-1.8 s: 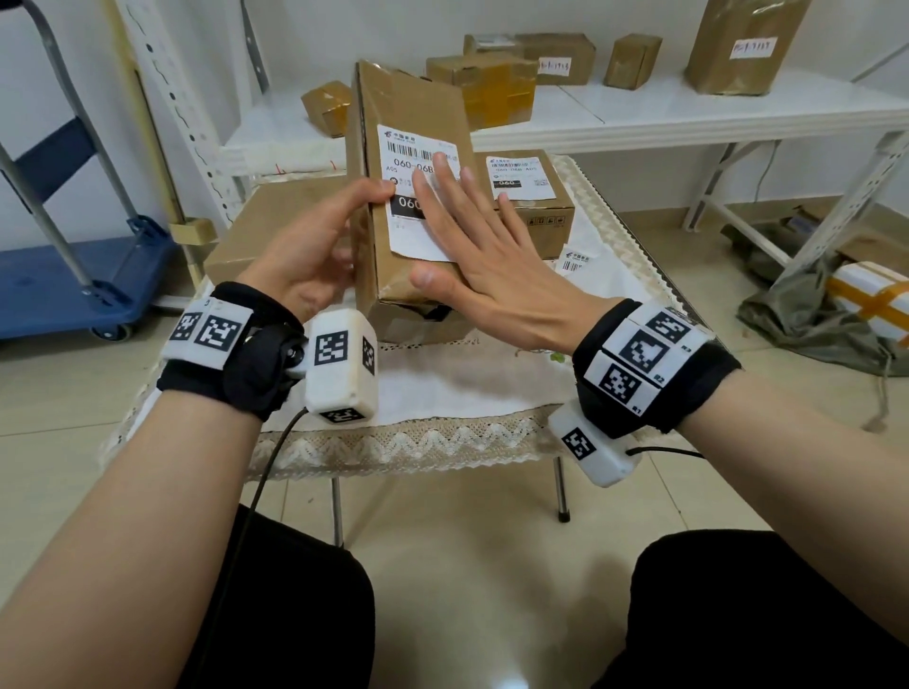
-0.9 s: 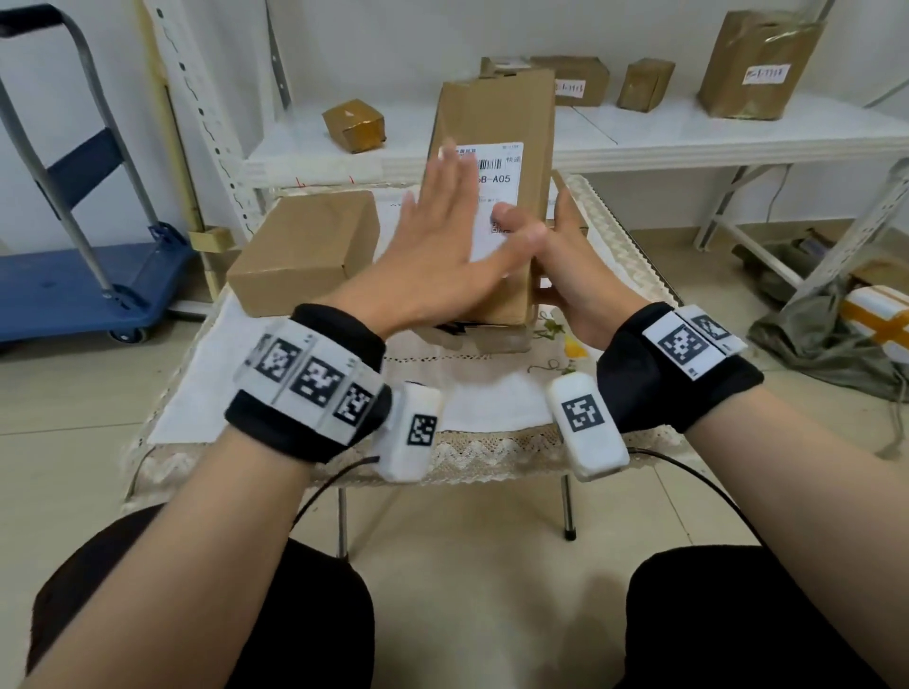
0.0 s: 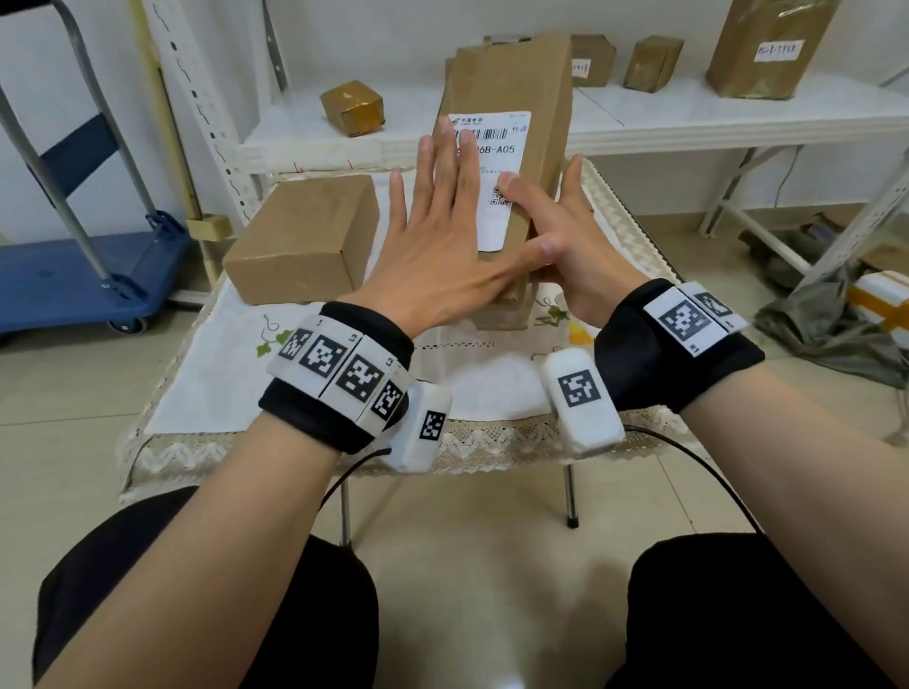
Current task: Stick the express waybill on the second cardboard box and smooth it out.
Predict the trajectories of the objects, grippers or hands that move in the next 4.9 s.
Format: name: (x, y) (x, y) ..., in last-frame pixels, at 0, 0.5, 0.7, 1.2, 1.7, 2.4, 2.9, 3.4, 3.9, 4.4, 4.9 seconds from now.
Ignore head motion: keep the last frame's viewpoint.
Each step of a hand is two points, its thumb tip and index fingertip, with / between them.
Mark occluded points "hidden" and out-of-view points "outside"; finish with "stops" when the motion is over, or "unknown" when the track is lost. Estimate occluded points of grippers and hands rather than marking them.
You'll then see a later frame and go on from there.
long cardboard box with waybill: (504, 173) (518, 173) (507, 188) (487, 215) (473, 233) (473, 240) (501, 203) (532, 192) (509, 178) (486, 183) (464, 189)
left hand: (558, 241)/(467, 131) (519, 228)/(436, 140) (527, 206)/(453, 109) (535, 221)/(471, 122) (490, 198)/(418, 117) (516, 203)/(448, 104) (554, 259)/(517, 150) (546, 233)/(487, 152) (483, 218)/(479, 216) (494, 208)/(467, 207) (477, 195)/(439, 208)
right hand: (500, 176)/(586, 162) (524, 178)/(605, 154) (521, 187)/(582, 154) (508, 200)/(573, 162) (498, 222)/(561, 179) (496, 230)/(551, 168) (523, 201)/(589, 162) (552, 190)/(615, 176) (534, 170)/(586, 133) (474, 232)/(511, 134) (507, 230)/(549, 140)

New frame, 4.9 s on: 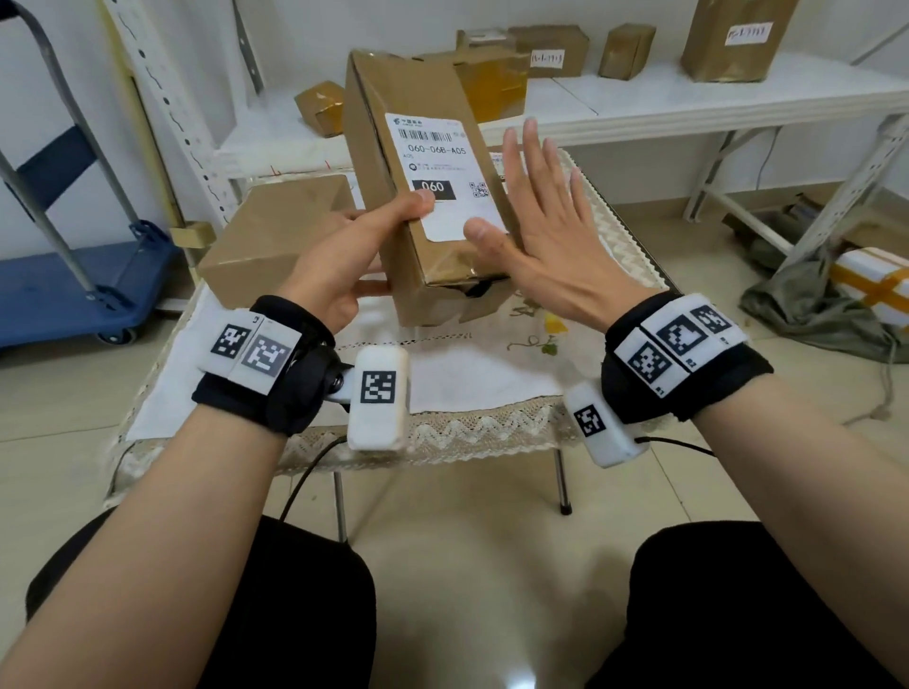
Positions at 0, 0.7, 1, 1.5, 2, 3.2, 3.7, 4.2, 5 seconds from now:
long cardboard box with waybill: (429, 185) (440, 177) (436, 178) (425, 169) (432, 169) (460, 162) (438, 180) (422, 183) (484, 207)
left hand: (439, 190)/(409, 204) (455, 193)/(440, 206) (449, 192)/(418, 202) (436, 191)/(399, 195) (445, 195)/(403, 195) (507, 236)/(427, 133) (423, 152)/(388, 150) (401, 165)/(408, 181) (473, 176)/(459, 178)
right hand: (471, 223)/(511, 133) (449, 216)/(488, 127) (481, 212)/(529, 137) (466, 220)/(510, 145) (471, 201)/(520, 136) (457, 177)/(556, 144) (458, 196)/(533, 163) (461, 267)/(511, 169) (499, 152)/(568, 77)

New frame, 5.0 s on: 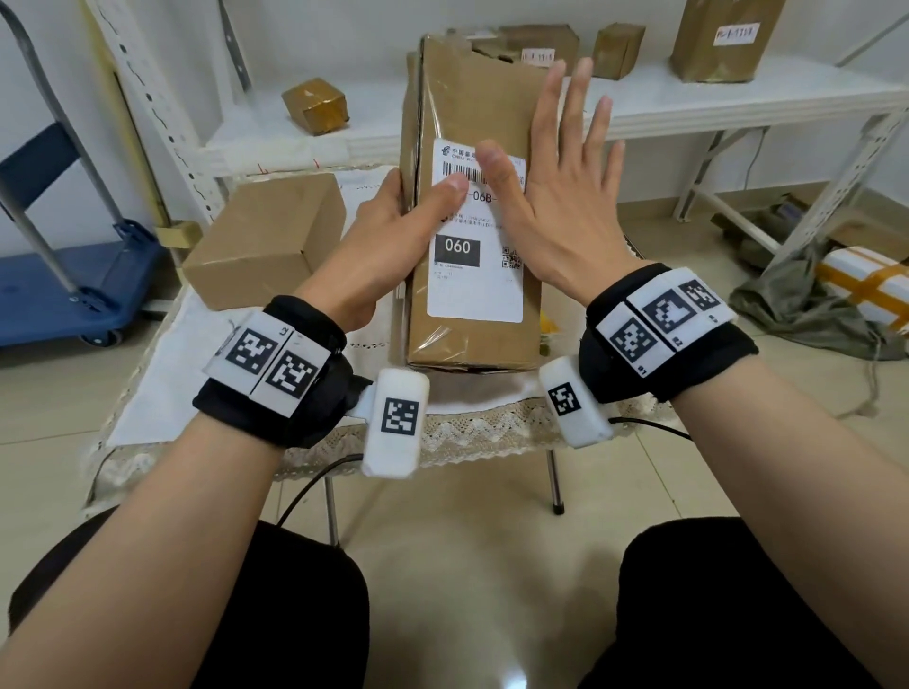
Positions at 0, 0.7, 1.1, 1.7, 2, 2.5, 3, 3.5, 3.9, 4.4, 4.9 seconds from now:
long cardboard box with waybill: (473, 206) (441, 191) (444, 272) (438, 263) (438, 260) (439, 263) (435, 268) (424, 262) (449, 258) (475, 221) (472, 202)
left hand: (462, 174)/(448, 176) (406, 151)/(439, 185) (460, 182)/(413, 109) (465, 211)/(417, 130) (437, 199)/(385, 134) (433, 192)/(391, 137) (503, 211)/(471, 135) (484, 195)/(447, 119) (461, 190)/(418, 125) (496, 206)/(450, 133) (488, 205)/(448, 132)
right hand: (488, 150)/(557, 75) (478, 173)/(523, 165) (467, 235)/(452, 252) (456, 222)/(457, 222) (459, 230)/(462, 228) (452, 239)/(482, 213) (440, 223)/(468, 220) (444, 240)/(459, 202) (466, 229)/(480, 212) (491, 202)/(509, 190) (495, 180)/(531, 171)

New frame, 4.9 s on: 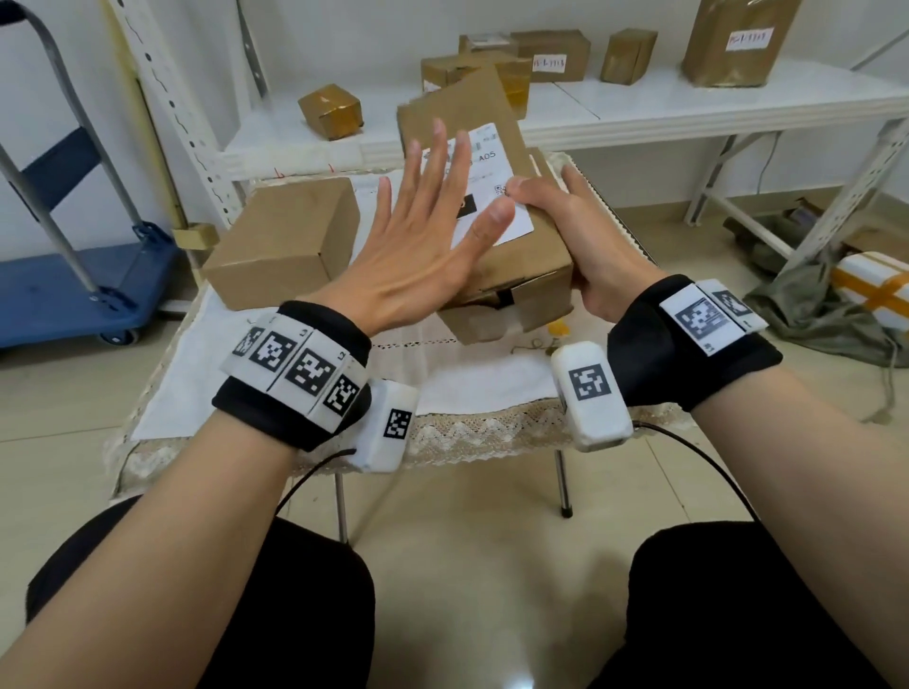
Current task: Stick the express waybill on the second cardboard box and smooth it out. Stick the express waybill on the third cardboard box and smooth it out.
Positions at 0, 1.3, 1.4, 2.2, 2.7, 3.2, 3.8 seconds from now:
long cardboard box with waybill: (486, 206) (437, 161) (430, 156) (409, 170) (417, 195) (419, 203) (427, 186)
left hand: (503, 209)/(463, 138) (436, 160)/(433, 175) (417, 157)/(421, 171) (365, 148)/(388, 184) (395, 166)/(406, 198) (391, 178)/(391, 190) (242, 200)/(236, 211)
right hand: (509, 185)/(543, 176) (489, 204)/(540, 138) (503, 180)/(549, 143) (447, 168)/(436, 189) (441, 179)/(445, 212) (451, 216)/(454, 214) (348, 244)/(365, 248)

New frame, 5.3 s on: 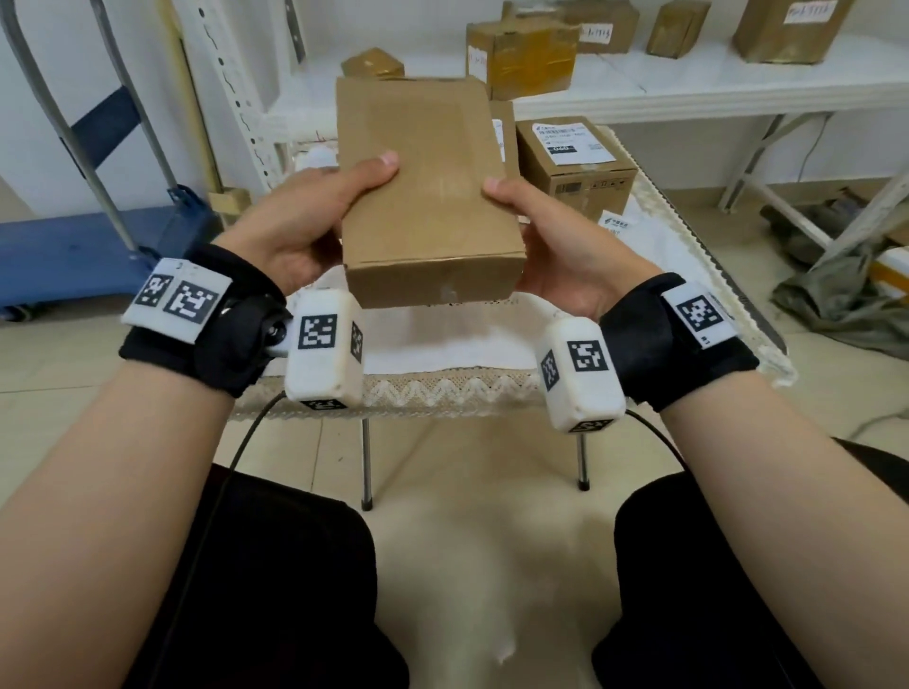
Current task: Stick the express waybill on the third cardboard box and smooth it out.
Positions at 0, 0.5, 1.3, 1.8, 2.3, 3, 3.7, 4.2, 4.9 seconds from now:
plain flat cardboard box: (429, 192) (503, 279) (507, 223) stops
white waybill with backing paper: (639, 239) (639, 239) (639, 239) (639, 239) (659, 272) (679, 269) (680, 267) (672, 283) (682, 273)
left hand: (398, 164)/(396, 183) (481, 237)/(470, 265) (460, 191)/(435, 198) (587, 176)/(568, 185) (655, 208)/(631, 219) (655, 258)/(640, 227) (637, 243)/(634, 218) (636, 247)/(632, 225) (647, 204)/(640, 207)
right hand: (478, 188)/(463, 209) (539, 254)/(534, 283) (563, 224)/(552, 234) (661, 184)/(639, 184) (673, 239)/(663, 223) (675, 267)/(645, 248) (657, 258)/(637, 238) (661, 276)/(631, 242) (641, 221)/(632, 231)

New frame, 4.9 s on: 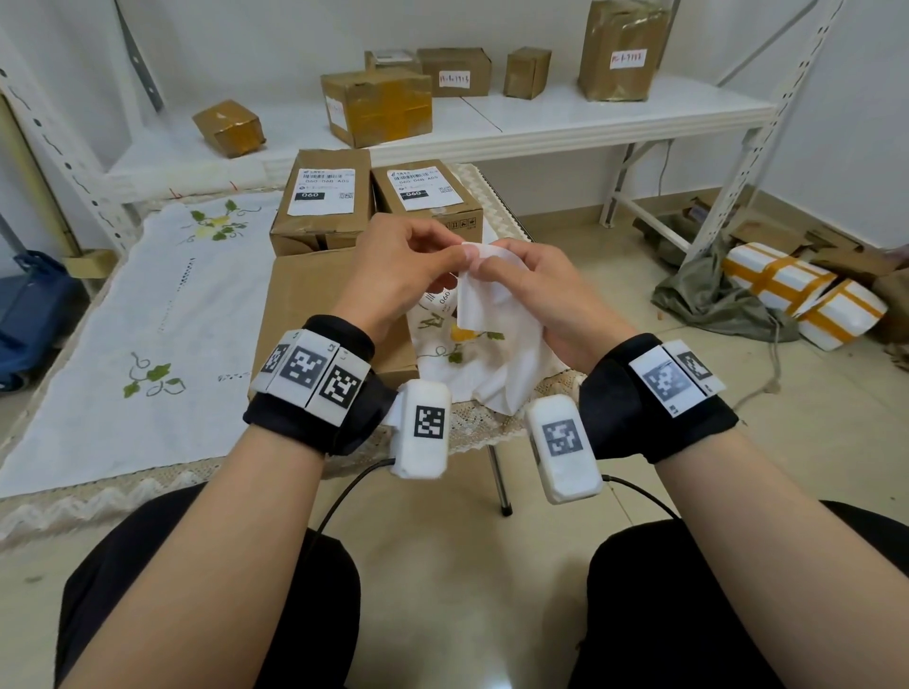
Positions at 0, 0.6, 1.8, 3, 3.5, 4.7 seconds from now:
white waybill with backing paper: (500, 315) (496, 316) (497, 318) (501, 308) (487, 288) (488, 301)
left hand: (471, 249)/(467, 252) (469, 267)/(469, 262) (478, 271)/(473, 262) (484, 255)/(477, 255) (462, 250)/(455, 255) (464, 254)/(458, 249)
right hand: (470, 265)/(466, 274) (465, 286)/(477, 280) (471, 278)/(474, 276) (485, 265)/(485, 262) (479, 259)/(483, 253) (467, 276)/(467, 255)

